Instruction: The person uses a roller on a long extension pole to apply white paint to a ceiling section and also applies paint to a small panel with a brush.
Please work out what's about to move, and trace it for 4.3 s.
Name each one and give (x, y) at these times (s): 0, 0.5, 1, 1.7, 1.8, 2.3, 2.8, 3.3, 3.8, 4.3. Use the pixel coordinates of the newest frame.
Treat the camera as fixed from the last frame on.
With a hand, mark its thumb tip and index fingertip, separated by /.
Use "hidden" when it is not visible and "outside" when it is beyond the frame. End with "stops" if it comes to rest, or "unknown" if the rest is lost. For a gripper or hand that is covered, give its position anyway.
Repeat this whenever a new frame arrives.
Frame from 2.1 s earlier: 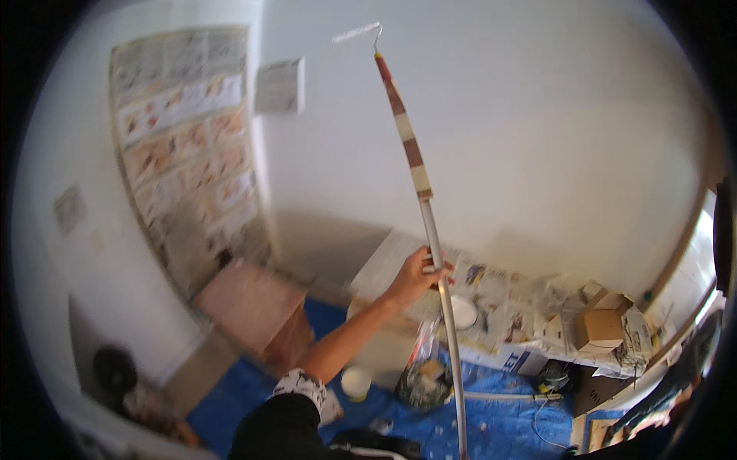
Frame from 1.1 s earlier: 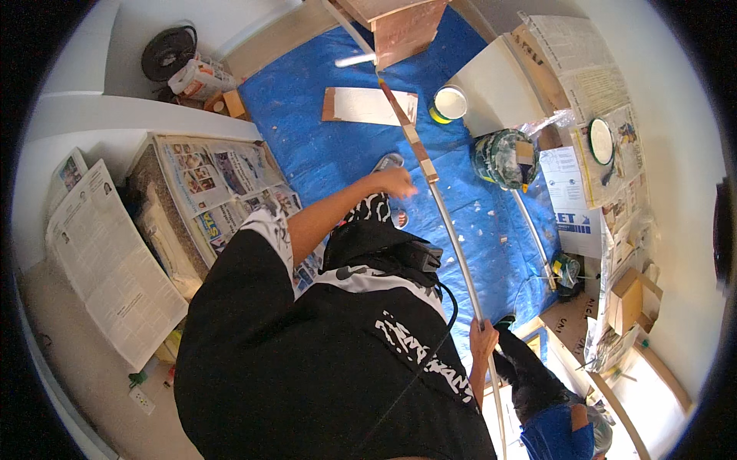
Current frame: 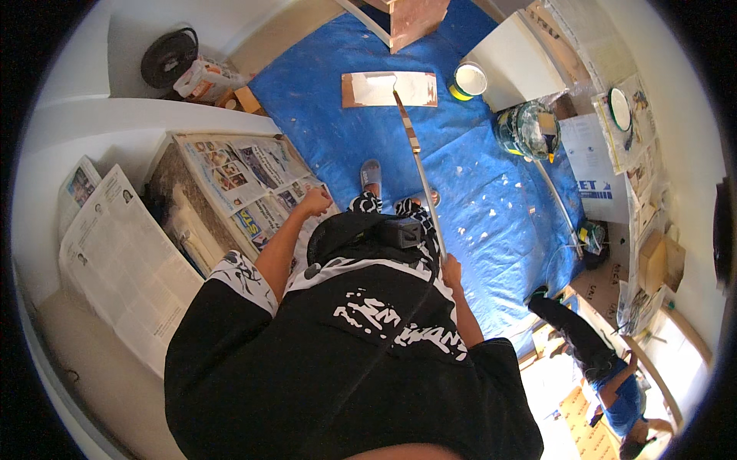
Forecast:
paint roller on long extension pole: (421, 175) (424, 196) (424, 205) (421, 187) (422, 193) (423, 190) (417, 176) (418, 205) (418, 176) (424, 212)
left hand: (332, 200)/(330, 201) (331, 226)/(329, 224) (333, 249)/(331, 246) (328, 242)/(327, 240) (331, 242)/(329, 239) (332, 244)/(328, 240) (323, 248)/(320, 245) (329, 249)/(324, 244) (325, 249)/(322, 246) (334, 244)/(329, 240)
right hand: (437, 255)/(444, 259) (441, 279)/(448, 274) (442, 288)/(448, 284) (439, 261)/(443, 258) (439, 271)/(444, 267) (442, 273)/(448, 268) (433, 249)/(439, 245) (432, 283)/(437, 277) (434, 249)/(440, 243) (440, 292)/(446, 287)

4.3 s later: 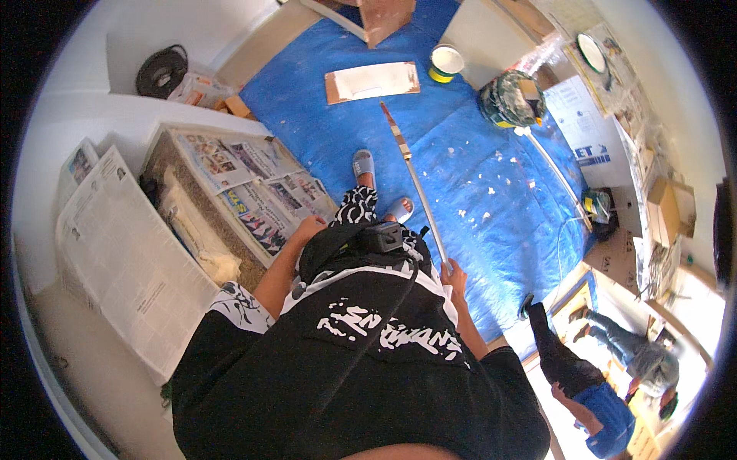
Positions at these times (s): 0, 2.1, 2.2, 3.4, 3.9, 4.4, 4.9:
paint roller on long extension pole: (415, 181) (503, 135) (503, 137) (438, 146) (412, 158) (416, 168) (412, 161)
left hand: (327, 227)/(323, 224) (393, 132)/(391, 134) (394, 135)/(391, 137) (346, 206)/(341, 205) (314, 191)/(313, 191) (322, 220)/(319, 218) (316, 217)/(314, 216)
right hand: (444, 263)/(450, 258) (530, 228)/(535, 224) (531, 231)/(535, 226) (475, 231)/(478, 228) (439, 239)/(447, 236) (441, 249)/(448, 245) (435, 238)/(441, 235)

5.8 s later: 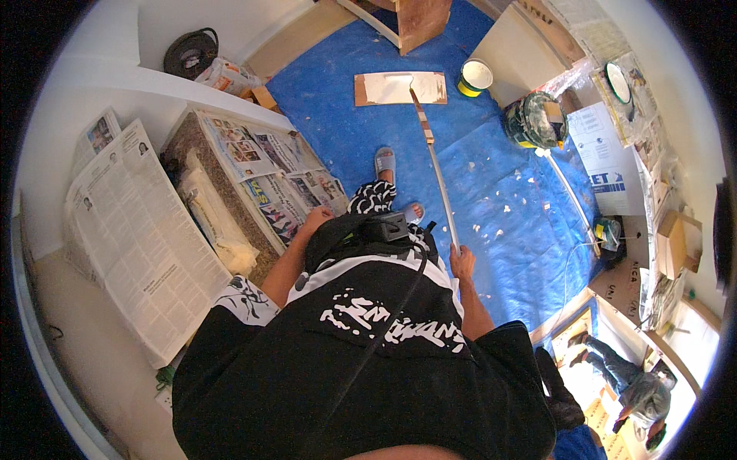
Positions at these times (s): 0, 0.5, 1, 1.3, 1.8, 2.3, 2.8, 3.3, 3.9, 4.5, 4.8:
paint roller on long extension pole: (436, 166) (435, 190) (435, 186) (434, 163) (431, 169) (430, 185) (432, 167) (434, 193) (434, 193) (433, 171) (436, 189)
right hand: (451, 245)/(458, 249) (447, 276)/(452, 283) (450, 270)/(454, 276) (453, 246)/(458, 251) (446, 247)/(451, 254) (444, 265)/(449, 271) (449, 245)/(454, 253) (448, 277)/(452, 285) (448, 276)/(453, 282) (448, 249)/(454, 256) (452, 274)/(455, 281)

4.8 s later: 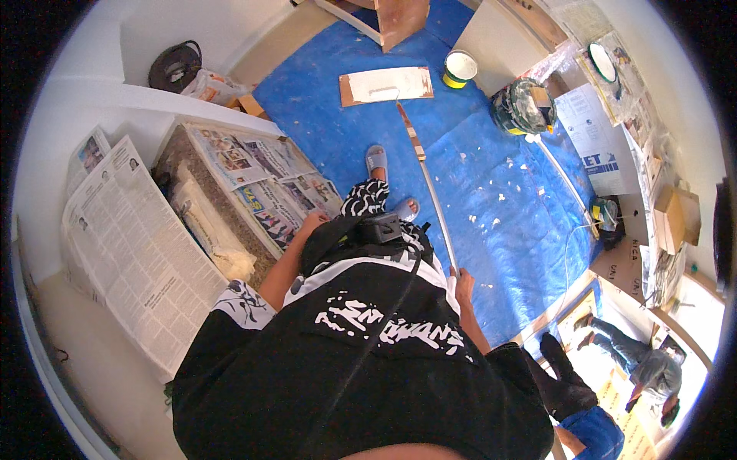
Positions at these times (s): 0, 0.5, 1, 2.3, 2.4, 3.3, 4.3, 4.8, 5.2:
paint roller on long extension pole: (430, 183) (425, 156) (425, 170) (425, 176) (426, 178) (427, 172) (430, 166) (426, 165) (431, 191)
right hand: (452, 267)/(455, 274) (451, 237)/(456, 245) (445, 250)/(451, 256) (444, 251)/(450, 258) (445, 259)/(450, 266) (446, 252)/(451, 260) (450, 247)/(454, 254) (445, 243)/(450, 250) (451, 279)/(454, 286)

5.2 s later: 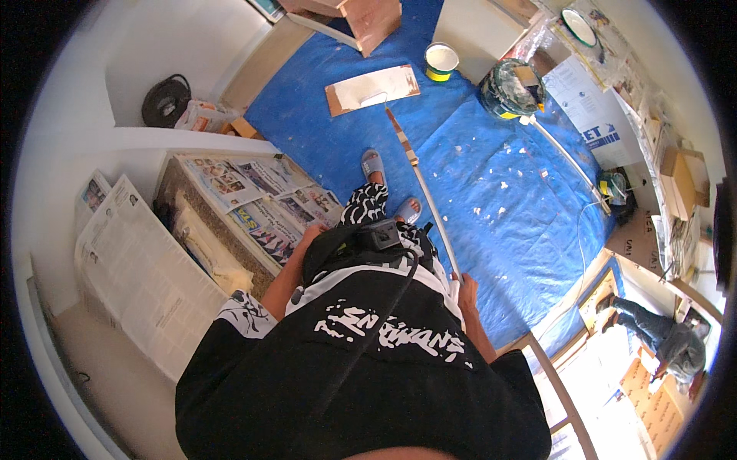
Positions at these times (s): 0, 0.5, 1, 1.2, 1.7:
paint roller on long extension pole: (423, 187) (472, 170) (495, 158) (495, 158) (504, 138)
left hand: (332, 234)/(327, 231) (355, 214)/(351, 209) (364, 191)/(359, 185) (366, 181)/(361, 176) (382, 149)/(378, 148)
right hand: (454, 274)/(459, 280) (488, 292)/(490, 299) (508, 269)/(509, 278) (514, 264)/(514, 274) (540, 232)/(543, 241)

